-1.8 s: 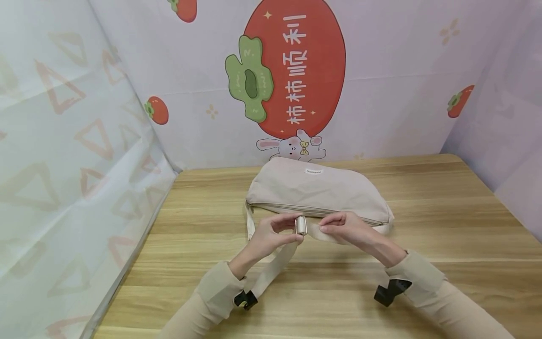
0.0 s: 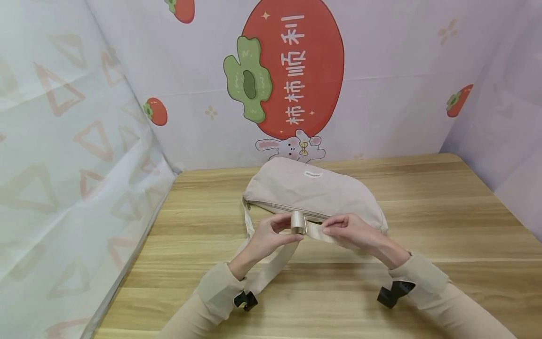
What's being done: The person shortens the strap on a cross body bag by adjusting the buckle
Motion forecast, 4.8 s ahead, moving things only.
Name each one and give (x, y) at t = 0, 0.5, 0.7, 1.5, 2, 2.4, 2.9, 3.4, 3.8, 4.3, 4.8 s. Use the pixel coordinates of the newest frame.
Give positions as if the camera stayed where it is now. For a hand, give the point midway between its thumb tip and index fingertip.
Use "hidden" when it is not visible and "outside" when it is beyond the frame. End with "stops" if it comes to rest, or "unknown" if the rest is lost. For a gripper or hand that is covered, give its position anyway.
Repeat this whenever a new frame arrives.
left hand: (302, 228) (309, 232) (308, 232) (312, 231) (316, 231) (316, 231) (316, 234) (318, 236) (318, 238) (315, 236) (299, 237)

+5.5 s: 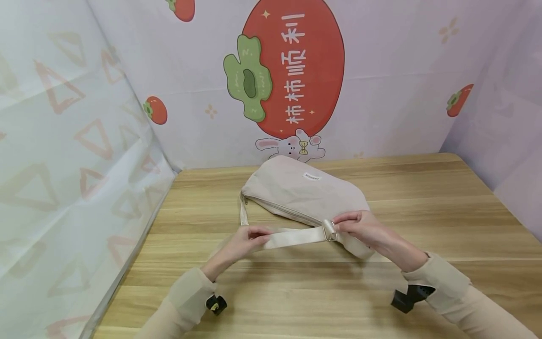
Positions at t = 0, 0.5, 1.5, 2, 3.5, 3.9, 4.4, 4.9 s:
left hand: (272, 238) (259, 237) (295, 230) (322, 235) (319, 234) (321, 235) (327, 237) (329, 238)
right hand: (334, 227) (337, 225) (330, 227) (327, 228) (350, 241) (343, 239) stops

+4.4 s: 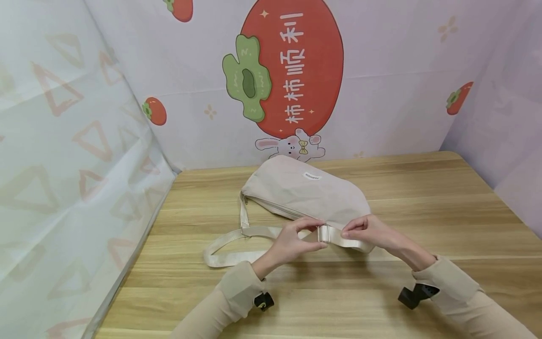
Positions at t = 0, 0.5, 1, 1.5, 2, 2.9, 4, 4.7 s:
left hand: (327, 237) (329, 238) (334, 243) (327, 237) (336, 244) (335, 243) (343, 246) (344, 247)

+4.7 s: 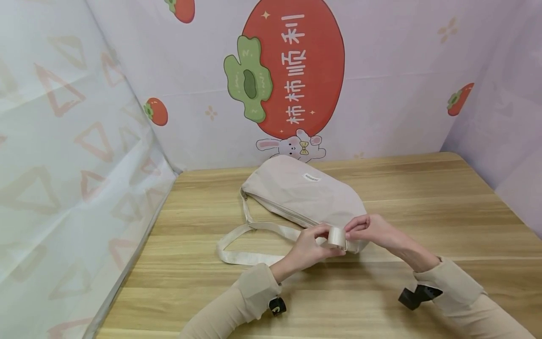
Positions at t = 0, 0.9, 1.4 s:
left hand: (344, 247) (323, 246) (302, 247)
right hand: (346, 236) (351, 236) (362, 235)

